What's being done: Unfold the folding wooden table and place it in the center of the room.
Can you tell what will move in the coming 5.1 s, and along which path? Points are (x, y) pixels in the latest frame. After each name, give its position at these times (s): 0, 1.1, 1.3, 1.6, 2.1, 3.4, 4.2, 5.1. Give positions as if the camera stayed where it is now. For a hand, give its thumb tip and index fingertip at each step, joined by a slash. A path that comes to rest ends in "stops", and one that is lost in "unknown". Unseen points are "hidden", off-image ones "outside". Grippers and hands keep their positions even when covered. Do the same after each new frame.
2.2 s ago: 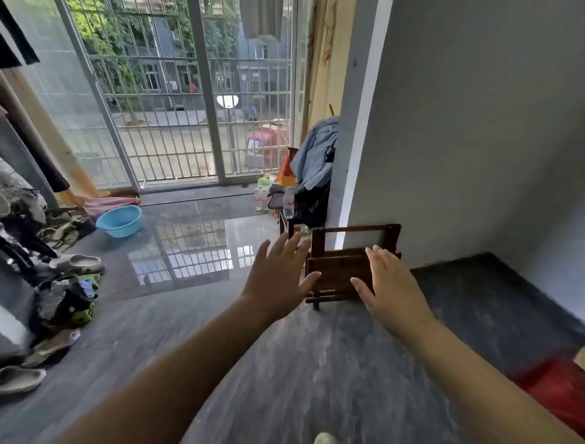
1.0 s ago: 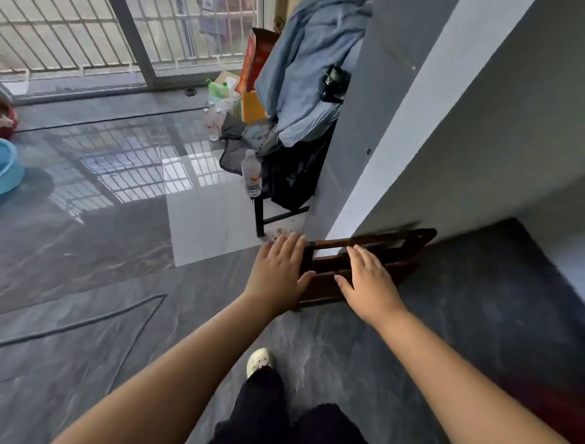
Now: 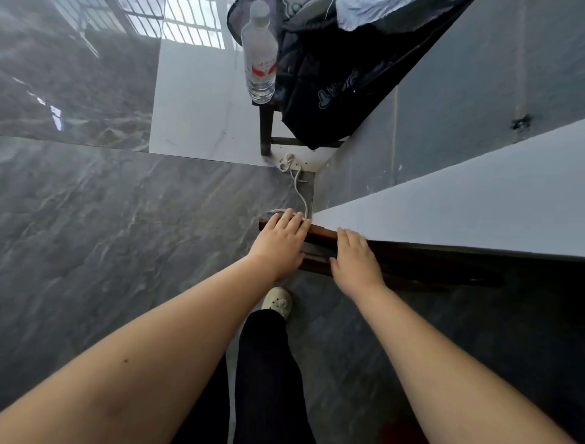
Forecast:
folding wooden table: (377, 256) (358, 282) (350, 298) (308, 334) (252, 388) outside outside outside
left hand: (307, 247)/(311, 212) (271, 318)/(291, 281) (244, 349)/(273, 320) (173, 410)/(203, 372) outside outside outside outside
right hand: (331, 253)/(340, 223) (340, 310)/(345, 305) (327, 351)/(331, 345) (259, 412)/(267, 403) outside outside outside outside

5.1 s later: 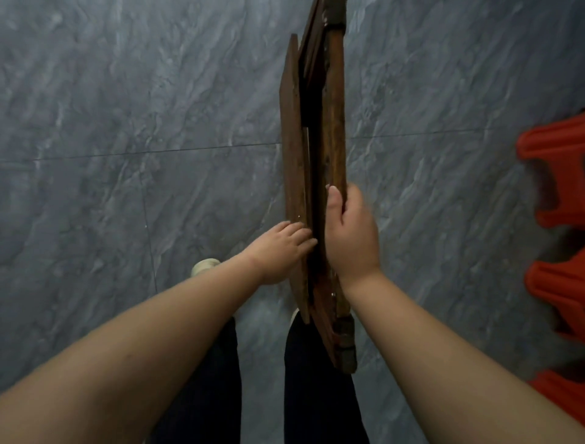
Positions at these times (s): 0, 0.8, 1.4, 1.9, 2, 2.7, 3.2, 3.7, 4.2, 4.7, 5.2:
folding wooden table: (315, 179) (296, 181) (120, 191) (133, 193) (137, 190) (151, 183) (230, 183) (316, 193) (304, 203) (310, 194) (332, 187)
left hand: (298, 259)/(317, 236) (271, 248)/(278, 247) (192, 286)/(164, 284) (188, 285)/(142, 279) (191, 287)/(147, 280) (207, 270)/(156, 267) (199, 262)/(143, 259) (224, 278)/(179, 266) (240, 294)/(192, 286) (288, 282)/(244, 280) (320, 272)/(280, 268)
right hand: (333, 187)/(328, 195) (329, 187)/(324, 196) (272, 190)/(276, 190) (315, 250)/(288, 231) (325, 251)/(298, 232) (332, 235)/(312, 226) (362, 250)/(347, 229) (407, 262)/(430, 262) (399, 255)/(437, 261) (334, 247)/(368, 253) (340, 242)/(367, 247)

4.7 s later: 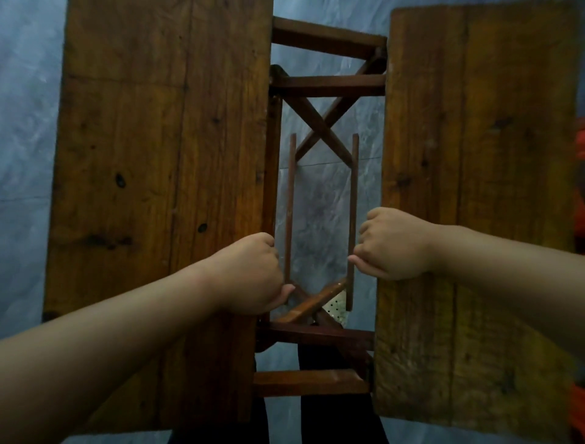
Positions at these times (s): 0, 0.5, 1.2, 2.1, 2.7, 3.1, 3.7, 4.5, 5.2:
folding wooden table: (320, 206) (338, 200) (278, 183) (276, 173) (275, 170) (275, 170) (278, 174) (274, 188) (264, 182)
left hand: (304, 287)/(263, 288) (332, 278)/(295, 278) (280, 246)/(253, 251) (260, 209)/(248, 162) (240, 198)/(205, 149) (226, 215)/(179, 169) (199, 230)/(100, 198) (196, 237)/(107, 207) (241, 259)/(194, 223)
right hand: (345, 254)/(376, 259) (350, 250)/(374, 254) (296, 207)/(326, 211) (314, 190)/(313, 147) (329, 188)/(350, 145) (346, 194)/(386, 146) (379, 205)/(450, 159) (363, 211)/(433, 163) (315, 236)/(339, 186)

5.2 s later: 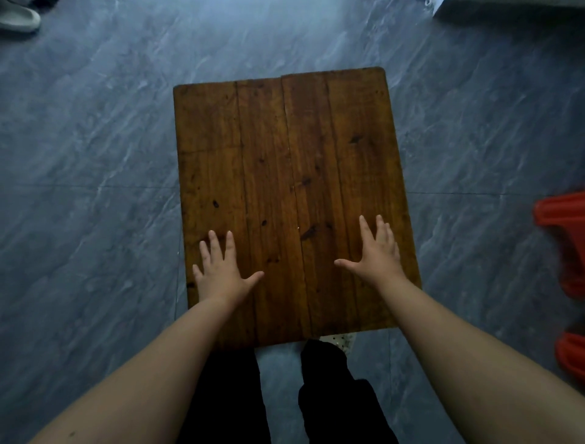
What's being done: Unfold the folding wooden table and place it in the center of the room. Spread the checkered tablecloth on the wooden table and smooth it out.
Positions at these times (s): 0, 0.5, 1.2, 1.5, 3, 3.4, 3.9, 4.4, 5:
folding wooden table: (295, 200) (295, 200) (309, 214) (296, 216) stops
left hand: (263, 268)/(226, 227) (250, 283)/(193, 251) (235, 301)/(193, 258) (223, 288)/(185, 253) unknown
right hand: (335, 256)/(365, 213) (357, 255)/(410, 224) (364, 288)/(421, 276) (348, 272)/(389, 234) unknown

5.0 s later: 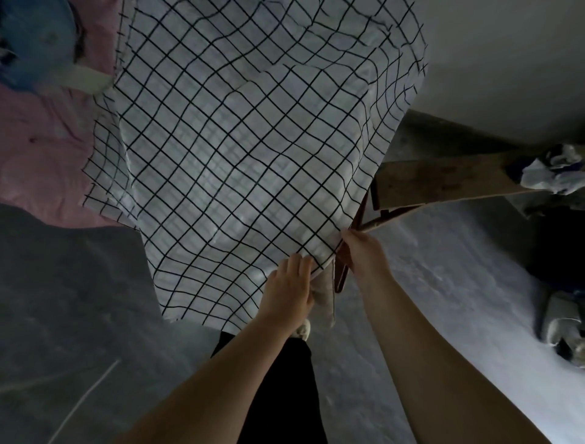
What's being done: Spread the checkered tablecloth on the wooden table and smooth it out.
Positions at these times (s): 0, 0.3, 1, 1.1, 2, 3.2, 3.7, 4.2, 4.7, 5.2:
white checkered tablecloth: (251, 146) (253, 148) (263, 126) (260, 123) (248, 191) outside outside outside outside outside
left hand: (310, 301)/(308, 262) (322, 291)/(305, 260) (265, 328)/(263, 307) (255, 355)/(252, 332) outside unknown
right hand: (339, 231)/(333, 234) (340, 231)/(342, 238) (335, 278)/(341, 299) (342, 292)/(343, 315) (402, 437)/(379, 418) unknown

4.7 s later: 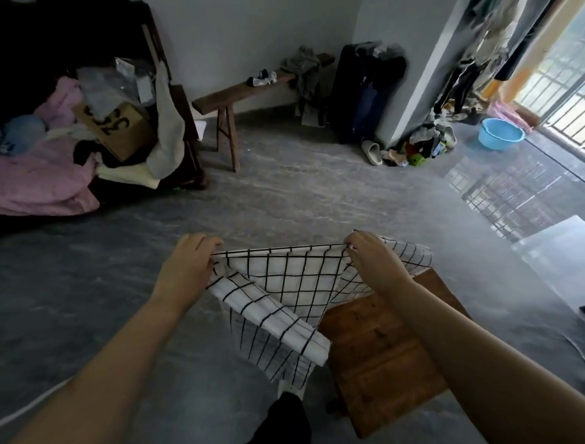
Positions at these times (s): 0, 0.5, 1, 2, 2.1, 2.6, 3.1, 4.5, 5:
white checkered tablecloth: (292, 293) (285, 222) (321, 229) (418, 309) (416, 312) (411, 323) (399, 315) (396, 311) (398, 311)
left hand: (207, 264)/(216, 247) (213, 204)/(222, 187) (270, 236)/(291, 216) (415, 383)/(418, 352) (416, 388)/(418, 359) (412, 422)/(414, 395) (410, 411)/(405, 385) (424, 370)/(421, 339) (427, 376)/(421, 340)
right hand: (348, 247)/(346, 245) (336, 184)/(332, 185) (392, 198)/(386, 194) (499, 339)/(493, 332) (496, 341)/(488, 335) (493, 373)/(481, 366) (468, 360)/(458, 358) (474, 306)/(472, 307) (468, 299)/(463, 303)

